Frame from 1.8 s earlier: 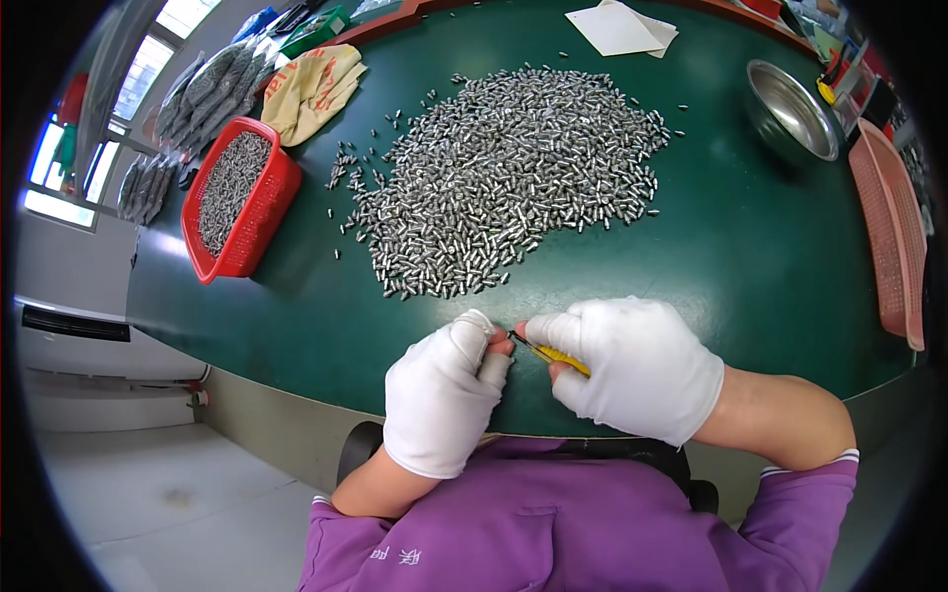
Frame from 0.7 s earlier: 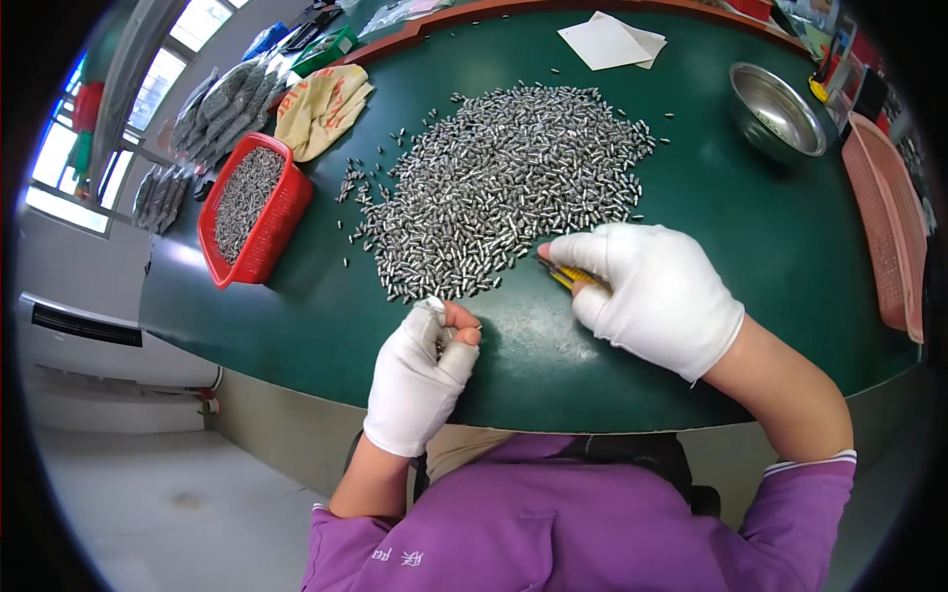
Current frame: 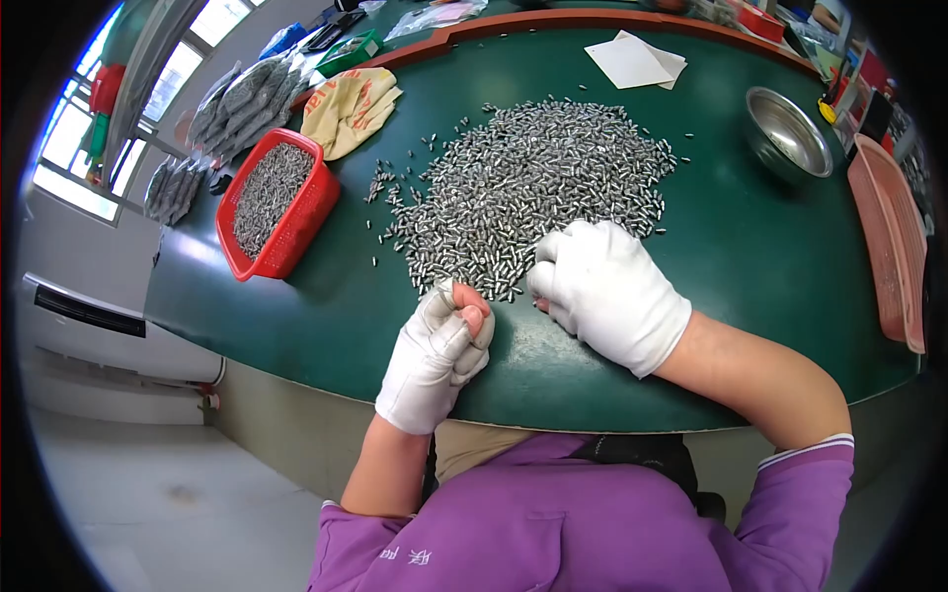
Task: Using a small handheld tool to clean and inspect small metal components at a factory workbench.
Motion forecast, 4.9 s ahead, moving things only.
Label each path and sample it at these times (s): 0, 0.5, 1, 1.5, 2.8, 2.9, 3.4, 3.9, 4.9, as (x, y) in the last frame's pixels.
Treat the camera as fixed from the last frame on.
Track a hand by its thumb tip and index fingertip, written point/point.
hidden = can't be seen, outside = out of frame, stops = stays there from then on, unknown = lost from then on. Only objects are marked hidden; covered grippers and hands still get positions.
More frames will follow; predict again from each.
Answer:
yellow utility knife: hidden hidden hidden (589, 278) (538, 365) (538, 367) (538, 358) (561, 279) (675, 304)
handful of small metal pellets: hidden hidden hidden (463, 361) hidden hidden hidden (427, 345) (452, 345)
small metal pellet: hidden (514, 325) (512, 325) (501, 342) (503, 351) (503, 351) (505, 350) hidden hidden
left hand: (475, 307)/(479, 307) (506, 327)/(498, 328) (504, 330)/(499, 331) (499, 349)/(492, 347) (493, 364)/(480, 361) (493, 365)/(479, 362) (492, 365)/(482, 360) (419, 322)/(432, 321) (488, 338)/(484, 337)
right hand: (550, 300)/(546, 285) (530, 330)/(532, 308) (522, 325)/(526, 307) (577, 299)/(582, 267) (552, 371)/(552, 359) (552, 371)/(550, 359) (544, 364)/(537, 351) (567, 294)/(554, 267) (544, 327)/(554, 311)

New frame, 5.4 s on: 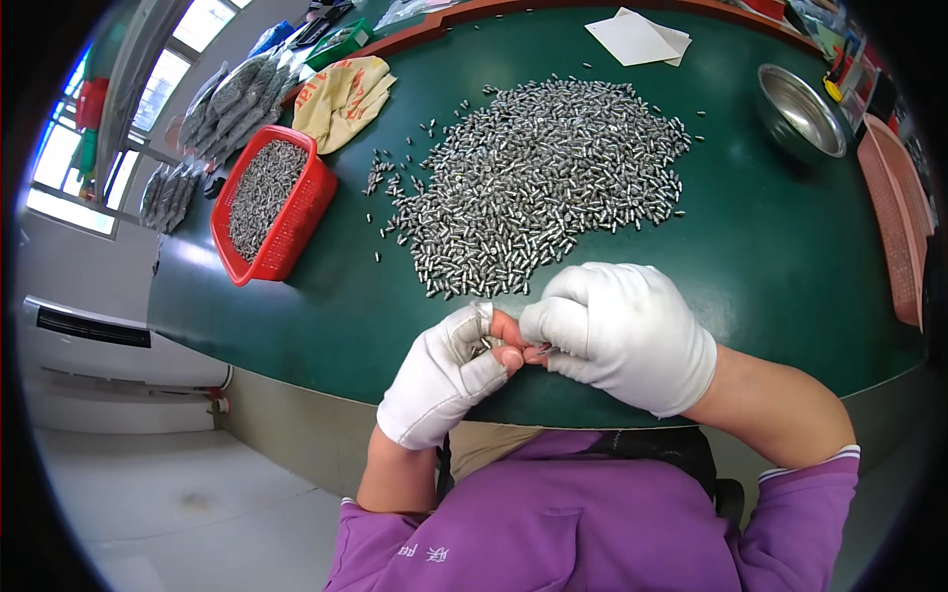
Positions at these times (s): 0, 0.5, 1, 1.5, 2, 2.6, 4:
yellow utility knife: (696, 290) (696, 290) (569, 315) (560, 355) (555, 351) (593, 281) (680, 243)
handful of small metal pellets: (483, 346) hidden hidden hidden hidden (467, 358) (505, 330)
small metal pellet: (539, 348) (515, 343) (515, 344) (517, 343) (521, 346) (505, 339) hidden
left hand: (522, 350)/(520, 342) (500, 349)/(497, 340) (500, 352)/(499, 338) (508, 354)/(496, 353) (508, 358)/(499, 357) (494, 345)/(491, 341) (464, 294)/(514, 277)
right hand: (534, 349)/(546, 330) (573, 323)/(555, 292) (599, 321)/(602, 318) (557, 360)/(564, 351) (556, 357)/(555, 349) (591, 290)/(587, 278) (551, 311)/(534, 290)

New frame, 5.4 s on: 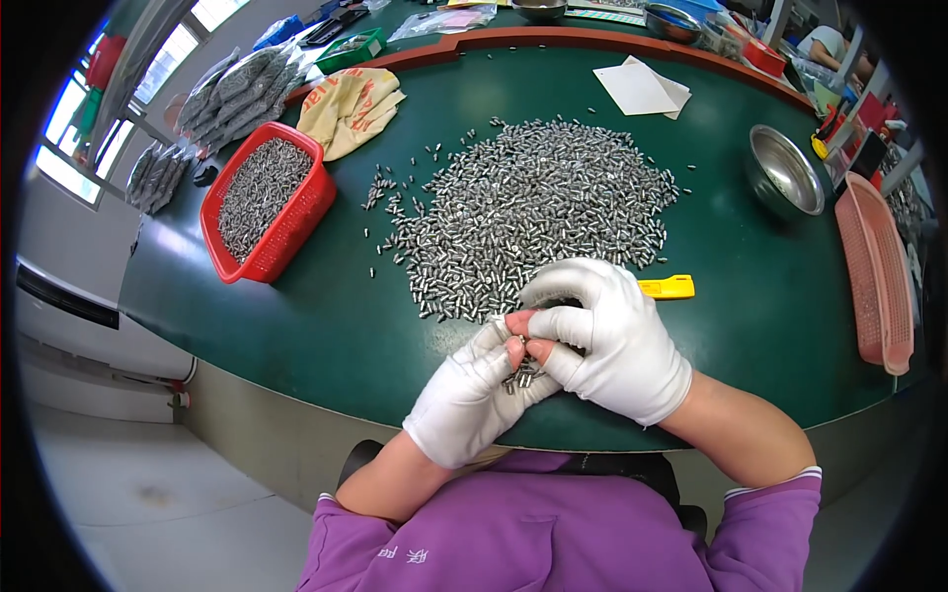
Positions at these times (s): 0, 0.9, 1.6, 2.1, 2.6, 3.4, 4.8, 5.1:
yellow utility knife: (661, 289) (613, 280) (693, 291) stops
handful of small metal pellets: (523, 374) (471, 342) (482, 354) (483, 357) (482, 360) (501, 344) (505, 350) (507, 353)
left hand: (513, 341)/(538, 308) (461, 300)/(481, 297) (474, 321)/(493, 313) (475, 324)/(498, 316) (480, 322)/(501, 316) (522, 338)/(528, 333) (532, 347)/(529, 344) (538, 351)/(532, 353)
right hand: (538, 342)/(534, 325) (619, 278)/(617, 264) (586, 296)/(577, 285) (574, 305)/(572, 296) (589, 287)/(593, 279) (547, 343)/(544, 325) (537, 359)/(546, 339) (536, 360)/(552, 341)

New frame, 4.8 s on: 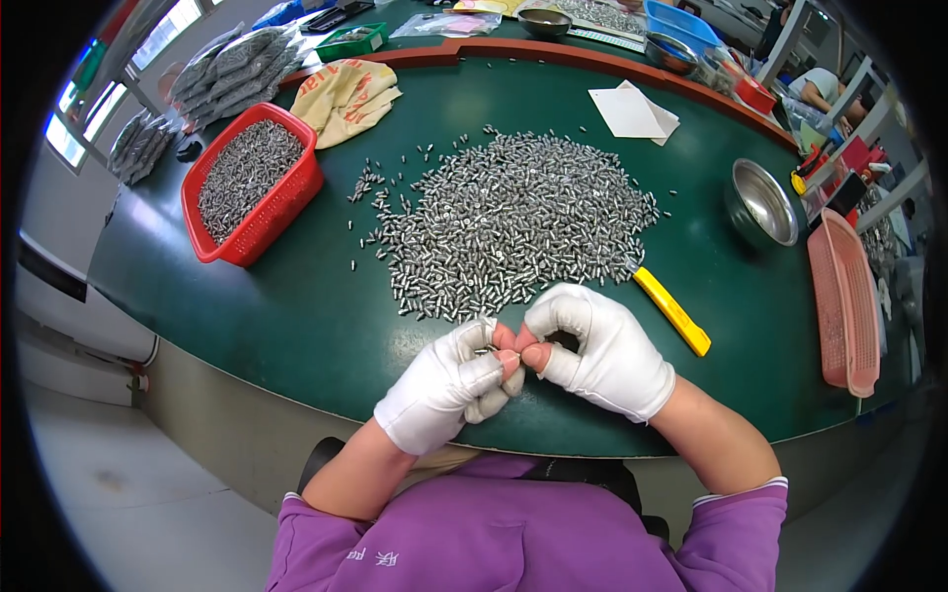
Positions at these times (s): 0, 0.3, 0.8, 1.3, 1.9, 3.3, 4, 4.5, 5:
yellow utility knife: (668, 308) (668, 308) (668, 308) (668, 308) (668, 308) (574, 300) (521, 356) stops
small metal pellet: (518, 354) (522, 357) (518, 354) (515, 353) (504, 338) (470, 330) (476, 339) stops
left hand: (512, 351)/(507, 348) (518, 355)/(511, 357) (513, 351)/(506, 350) (507, 346)/(498, 344) (495, 341)/(495, 335) (451, 329)/(463, 333) (455, 336)/(476, 330) (455, 338)/(477, 331) (455, 338)/(483, 348)
right hand: (517, 363)/(526, 344) (516, 364)/(533, 347) (518, 358)/(533, 341) (519, 357)/(534, 340) (551, 300)/(564, 292) (575, 327)/(549, 263) (521, 369)/(484, 321) (532, 375)/(486, 328) (533, 373)/(489, 327)

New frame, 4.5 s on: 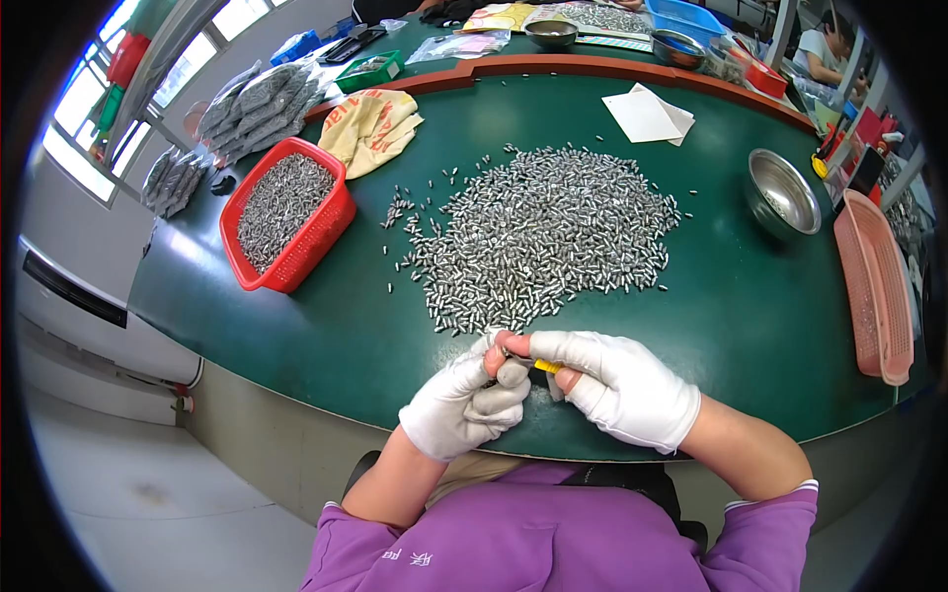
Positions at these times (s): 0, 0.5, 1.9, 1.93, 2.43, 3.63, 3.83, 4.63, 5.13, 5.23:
yellow utility knife: (550, 367) (549, 366) (582, 353) (583, 353) (707, 226) (561, 373) (559, 375) (564, 368) (555, 377) (556, 377)
small metal pellet: (507, 352) (506, 355) (515, 368) (516, 367) (512, 362) (522, 367) stops
left hand: (486, 351)/(507, 344) (486, 352)/(513, 359) (496, 356)/(517, 355) (497, 358)/(519, 356) (495, 360)/(513, 356) (503, 361)/(533, 358) stops
right hand: (560, 383)/(514, 341) (560, 381)/(518, 339) (568, 383)/(520, 349) (570, 378)/(521, 345) (684, 223)/(687, 185) (568, 386)/(527, 347) (564, 387)/(527, 350) (565, 379)/(528, 342) (568, 387)/(526, 351) (573, 377)/(530, 342)

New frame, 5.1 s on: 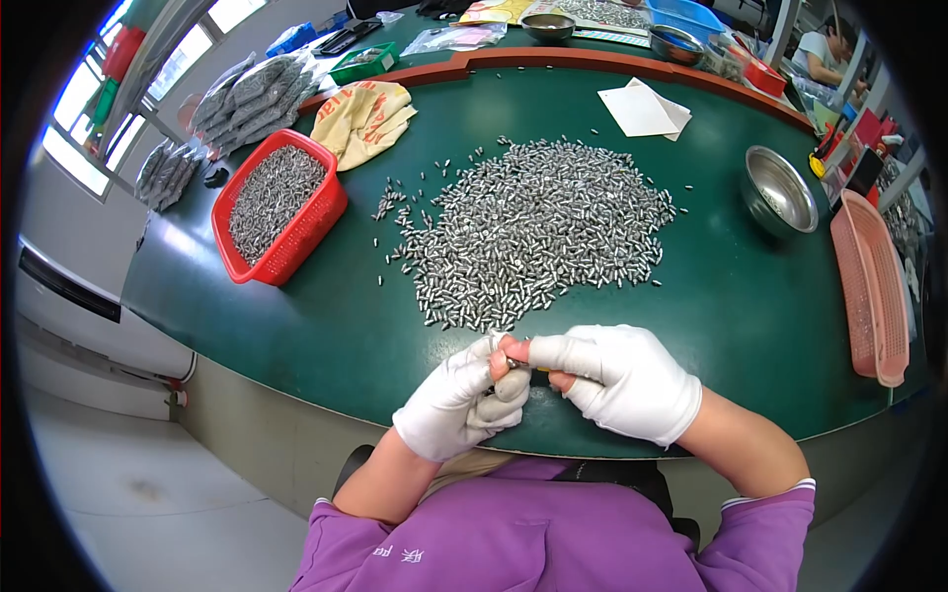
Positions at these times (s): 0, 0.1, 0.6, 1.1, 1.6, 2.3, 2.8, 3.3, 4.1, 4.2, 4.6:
yellow utility knife: (545, 371) (546, 371) (549, 368) (549, 368) (549, 368) (556, 348) (547, 370) (540, 360) (549, 369) (549, 370) hidden
left hand: (495, 353)/(521, 356) (494, 347)/(519, 356) (490, 348)/(522, 355) (492, 343)/(514, 360) (488, 348)/(525, 353) (491, 343)/(501, 364) (491, 352)/(513, 363) (489, 350)/(516, 358) (486, 350)/(525, 353) (486, 350)/(525, 354) (487, 348)/(510, 359)
right hand: (559, 381)/(516, 345) (564, 371)/(520, 335) (560, 378)/(516, 345) (560, 372)/(519, 341) (554, 379)/(512, 344) (556, 366)/(524, 316) (551, 376)/(514, 347) (559, 368)/(517, 335) (554, 378)/(511, 347) (553, 379)/(510, 348) (564, 366)/(517, 334)

